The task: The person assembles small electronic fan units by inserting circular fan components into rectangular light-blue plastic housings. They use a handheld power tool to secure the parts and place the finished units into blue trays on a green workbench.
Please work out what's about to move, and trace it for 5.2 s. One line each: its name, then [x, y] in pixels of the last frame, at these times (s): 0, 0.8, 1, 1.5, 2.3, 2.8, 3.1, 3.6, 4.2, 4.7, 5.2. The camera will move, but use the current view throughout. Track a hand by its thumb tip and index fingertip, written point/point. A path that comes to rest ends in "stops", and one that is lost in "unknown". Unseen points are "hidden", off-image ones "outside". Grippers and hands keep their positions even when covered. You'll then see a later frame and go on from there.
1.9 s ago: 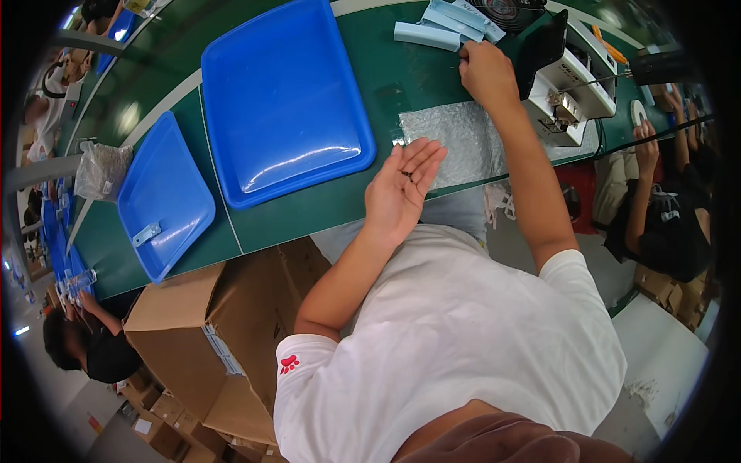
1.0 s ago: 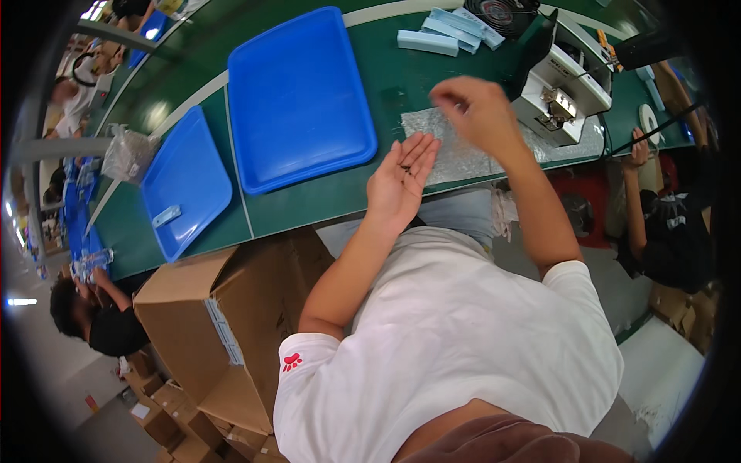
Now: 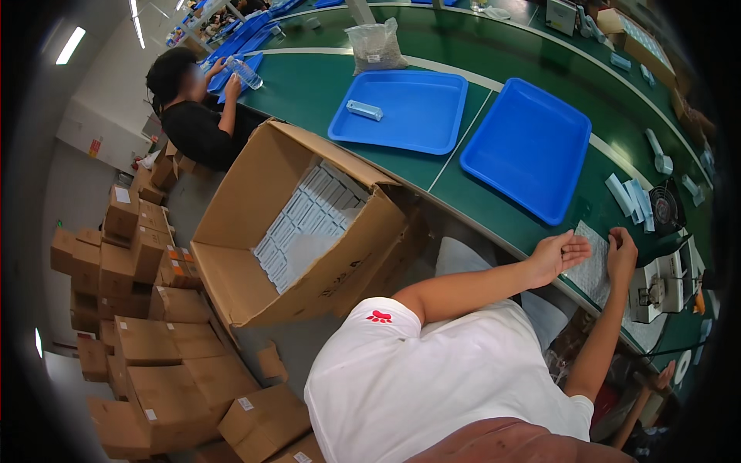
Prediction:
small black screws: [564, 253] [549, 252] [539, 251] hidden hidden hidden hidden hidden hidden hidden hidden
thin metal screwdriver bit: hidden [616, 257] [616, 257] [616, 260] [596, 260] [593, 263] [603, 252] [616, 253] hidden hidden hidden
left hand: [569, 229]/[584, 241] [554, 227]/[565, 238] [541, 224]/[548, 235] [555, 245]/[558, 264] [588, 244]/[589, 260] [584, 257]/[583, 264] [575, 250]/[574, 259] [553, 253]/[553, 262] [526, 235]/[505, 273] [634, 440]/[610, 456] unknown
right hand: [614, 237]/[615, 233] [571, 257]/[576, 250] [590, 256]/[595, 250] [612, 267]/[618, 261] [593, 277]/[600, 262] [590, 283]/[599, 267] [601, 268]/[611, 253] [557, 276]/[575, 244] [498, 356]/[512, 346] [542, 442]/[536, 437] unknown

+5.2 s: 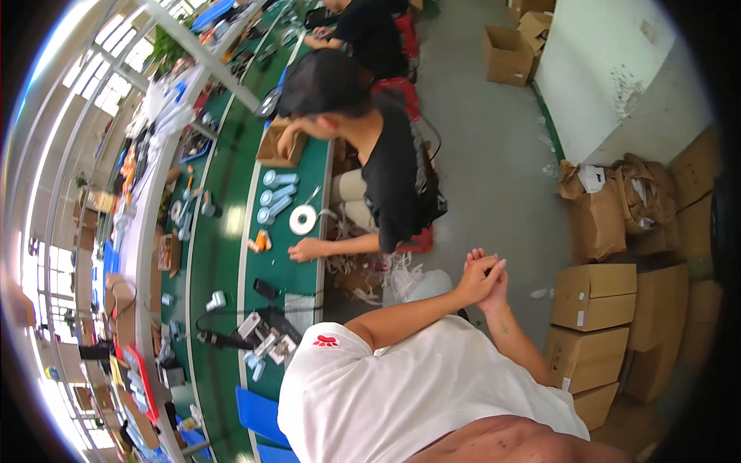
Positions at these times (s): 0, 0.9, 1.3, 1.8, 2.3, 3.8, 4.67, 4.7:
left hand: [502, 266]/[498, 274] [555, 138]/[563, 136] [498, 63]/[499, 64] [456, 26]/[457, 27] [443, 26]/[444, 28] outside outside outside
right hand: [497, 256]/[481, 250] [545, 131]/[536, 129] [513, 63]/[513, 67] [516, 66]/[518, 68] [505, 47]/[509, 50] outside outside outside

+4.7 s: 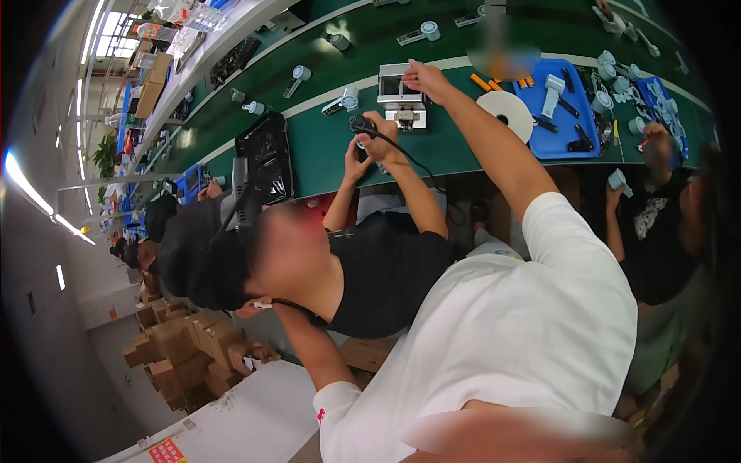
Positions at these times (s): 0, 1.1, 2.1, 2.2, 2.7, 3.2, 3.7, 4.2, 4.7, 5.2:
left hand: [266, 222]/[265, 221] [248, 195]/[251, 194] [267, 205]/[263, 209] [259, 210]/[259, 211] [327, 176]/[324, 164] [382, 155]/[371, 134] [293, 234]/[288, 223] [271, 283]/[276, 275] [317, 305]/[302, 294] [367, 342]/[364, 338]
right hand: [409, 59]/[403, 73] [614, 206]/[601, 199] [572, 186]/[569, 187] [559, 187]/[558, 189] [501, 244]/[503, 241] [494, 253]/[497, 249] [501, 268]/[501, 263] [488, 266]/[487, 265] [459, 284]/[461, 280] [404, 300]/[406, 295]

